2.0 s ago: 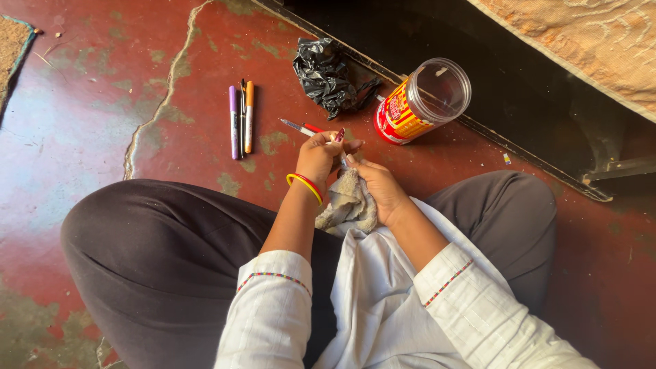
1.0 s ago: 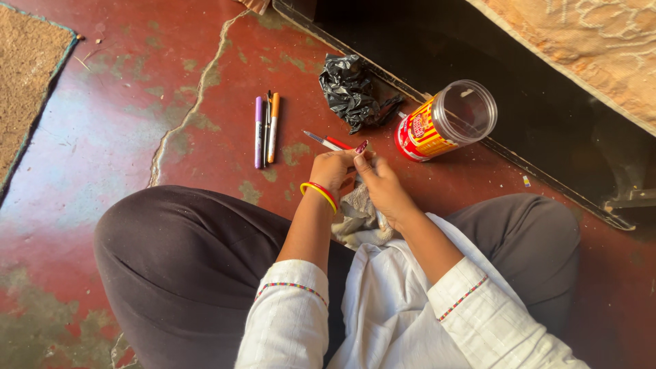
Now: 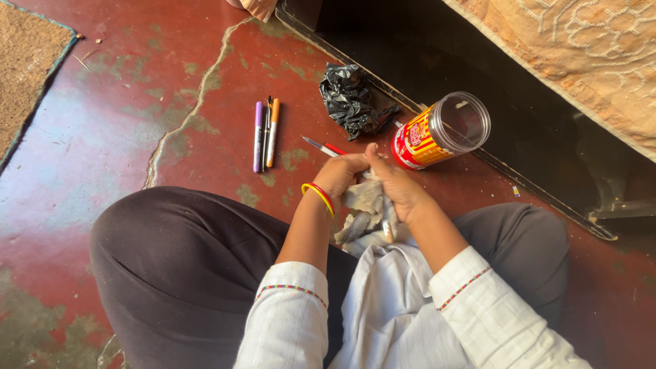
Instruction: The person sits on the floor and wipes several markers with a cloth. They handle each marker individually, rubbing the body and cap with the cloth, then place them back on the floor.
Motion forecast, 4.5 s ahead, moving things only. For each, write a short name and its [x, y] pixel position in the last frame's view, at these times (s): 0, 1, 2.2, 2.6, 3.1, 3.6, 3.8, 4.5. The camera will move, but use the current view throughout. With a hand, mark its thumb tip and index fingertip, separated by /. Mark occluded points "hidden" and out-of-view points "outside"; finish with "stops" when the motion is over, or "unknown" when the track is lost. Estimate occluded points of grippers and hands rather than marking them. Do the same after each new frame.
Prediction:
white marker with beige cap: [382, 210] [372, 184] [363, 171] [361, 187] [360, 197] [370, 193] [360, 175] [336, 155]
grey-beige cloth: [367, 210] [374, 221] [373, 228] [374, 200] [363, 202] [359, 215] [358, 219] [371, 216]
left hand: [370, 158]/[375, 165] [360, 149]/[372, 153] [335, 133]/[347, 134] [354, 137]/[364, 143] [372, 149]/[372, 150] [355, 151]/[360, 150] [347, 142]/[350, 142] [338, 137]/[351, 143]
right hand: [375, 148]/[354, 164] [383, 155]/[357, 183] [384, 165]/[366, 188] [385, 131]/[370, 151] [377, 164]/[364, 162] [365, 166]/[357, 174] [360, 176]/[353, 187] [380, 187]/[374, 183]

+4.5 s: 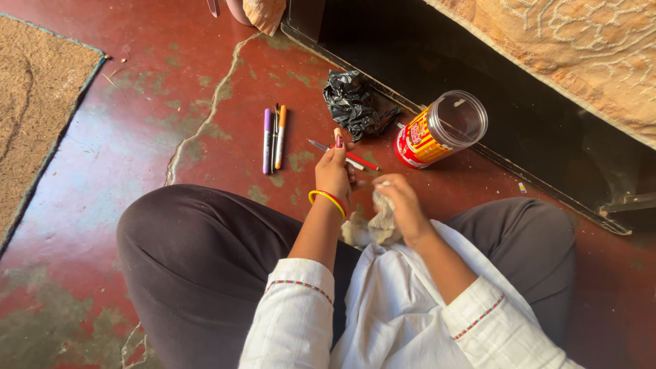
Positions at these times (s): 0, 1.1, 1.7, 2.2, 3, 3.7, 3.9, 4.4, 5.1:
white marker with beige cap: [340, 161] [368, 183] [368, 182] [366, 182] [363, 169] [354, 165] [351, 166] [341, 164] [350, 163]
grey-beige cloth: [376, 217] [383, 183] [383, 182] [382, 180] [377, 193] [368, 199] [370, 191] [370, 203] [373, 200]
left hand: [341, 144]/[354, 149] [360, 179]/[368, 168] [356, 173]/[371, 166] [360, 164]/[373, 162] [353, 152]/[367, 170] [346, 149]/[360, 151] [338, 146]/[358, 146] [324, 145]/[346, 135] [297, 146]/[357, 124]
right hand: [383, 189]/[377, 185] [384, 159]/[377, 145] [385, 156]/[382, 145] [386, 154]/[382, 143] [374, 169]/[371, 158] [363, 179]/[355, 169] [361, 169]/[353, 157] [357, 180]/[348, 174] [356, 173]/[350, 165]

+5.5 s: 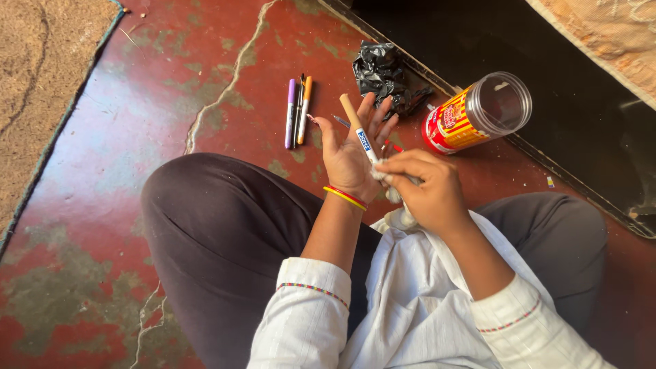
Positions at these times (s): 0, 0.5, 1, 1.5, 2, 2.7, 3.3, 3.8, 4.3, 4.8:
white marker with beige cap: [364, 140] [365, 152] [369, 150] [360, 155] [366, 156] [355, 153] [306, 112] [298, 110] [300, 109] [305, 110]
white pen with clear cap: [354, 128] [354, 128] [354, 128] [354, 128] [354, 128] [354, 128] [354, 128] [354, 128] [354, 128] [366, 135]
grey-beige cloth: [396, 192] [386, 181] [396, 184] [397, 208] [393, 205] [398, 195] [375, 195] [371, 200] [390, 201] [394, 199]
left hand: [313, 118]/[374, 96] [325, 118]/[385, 105] [331, 118]/[386, 102] [349, 123]/[348, 110] [346, 128]/[361, 118] [358, 143]/[350, 140] [308, 121]/[299, 107] [301, 126]/[297, 113] stops
right hand: [388, 178]/[380, 166] [368, 153]/[362, 143] [375, 153]/[370, 146] [386, 191]/[380, 181] [382, 175]/[378, 163] [403, 164]/[403, 156] [366, 173]/[373, 158] [347, 161]/[359, 161] [372, 157]/[377, 148] [373, 157]/[376, 150]

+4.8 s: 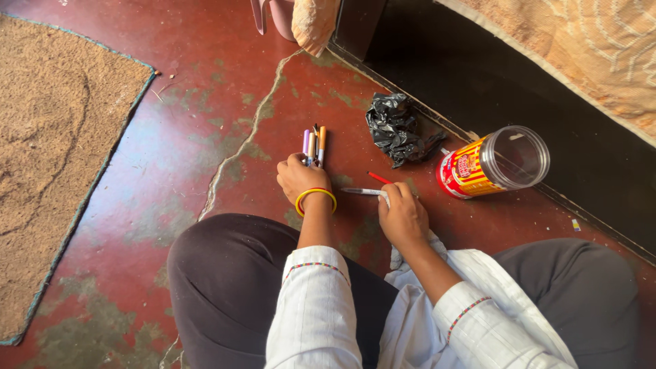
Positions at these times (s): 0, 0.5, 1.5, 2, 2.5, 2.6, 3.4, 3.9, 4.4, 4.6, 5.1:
white marker with beige cap: [311, 161] [313, 177] stops
white pen with clear cap: [371, 192] [376, 186] [385, 204] [380, 199] [386, 182] [378, 183] [381, 182] [407, 199] [401, 190] [397, 195] [397, 189]
grey-beige cloth: [405, 241] [400, 242] [401, 242] [393, 239] [403, 211] [392, 225] [425, 211] [403, 229] [408, 242] [412, 255] [417, 262]
left hand: [313, 167]/[304, 159] [335, 155]/[324, 162] [351, 183]/[388, 175] [343, 181]/[379, 165] [338, 175]/[390, 159] [330, 177]/[384, 157] [374, 184]/[382, 187] [385, 184]/[381, 177] [392, 166]/[399, 168] [384, 159]/[392, 157] [381, 155]/[385, 157]
right hand: [381, 198]/[385, 190] [380, 195]/[386, 187] [398, 219]/[389, 204] [392, 235]/[379, 224] [397, 178]/[391, 166] [385, 198]/[378, 188] [427, 178]/[426, 160] [400, 185]/[389, 184] [398, 194]/[385, 188] [403, 204]/[393, 206] [412, 207]/[403, 215]

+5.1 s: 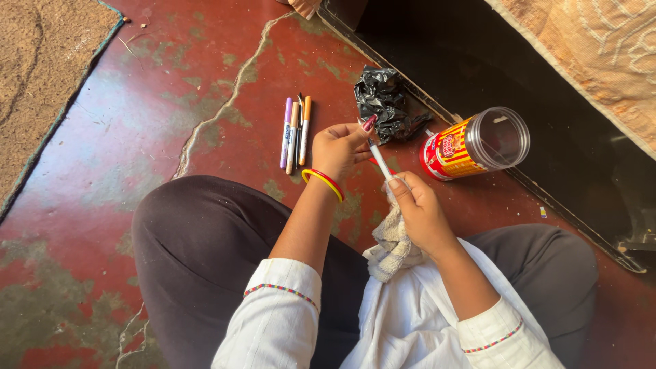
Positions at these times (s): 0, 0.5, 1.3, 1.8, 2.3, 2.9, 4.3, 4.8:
white pen with clear cap: [380, 162] [389, 166] [382, 172] [397, 160] [382, 166] [398, 165] [376, 164] [387, 159]
grey-beige cloth: [394, 238] [404, 206] [389, 197] [385, 210] [385, 221] [392, 215] [382, 231] [382, 231]
left hand: [366, 128]/[370, 131] [380, 132]/[378, 136] [382, 129]/[386, 137] [394, 136]/[405, 141] [378, 132]/[379, 135] [397, 138]/[399, 143] [374, 131]/[368, 137] [388, 161]/[395, 165]
right hand: [393, 182]/[384, 191] [428, 165]/[418, 156] [409, 162]/[402, 155] [400, 163]/[384, 158] [384, 186]/[391, 182] [396, 162]/[386, 169] [385, 180]/[373, 179] [396, 181]/[383, 179]

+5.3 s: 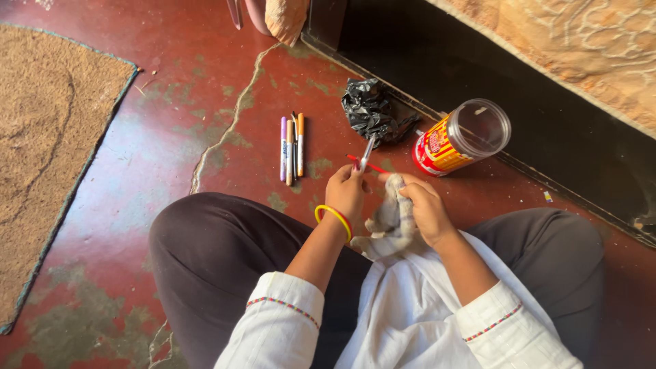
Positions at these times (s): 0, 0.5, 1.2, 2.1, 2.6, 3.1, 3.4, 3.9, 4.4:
white pen with clear cap: [362, 167] [371, 193] [373, 184] [372, 191] stops
grey-beige cloth: [391, 219] [387, 206] [386, 208] [381, 209] [384, 204] [388, 199] [382, 204] [379, 206] [376, 210]
left hand: [359, 166]/[368, 167] [367, 187]/[369, 198] [365, 177]/[365, 196] [363, 176]/[373, 196] [364, 178]/[372, 189] [365, 183]/[371, 191] [367, 181]/[374, 185] [366, 185]/[371, 189] [361, 177]/[369, 192]
right hand: [404, 191]/[384, 179] [392, 188]/[389, 169] [393, 188]/[387, 169] [388, 188]/[386, 167] [389, 182]/[384, 163] [398, 179]/[394, 158] [389, 187]/[384, 167] [389, 188]/[382, 168] [388, 196]/[378, 172]

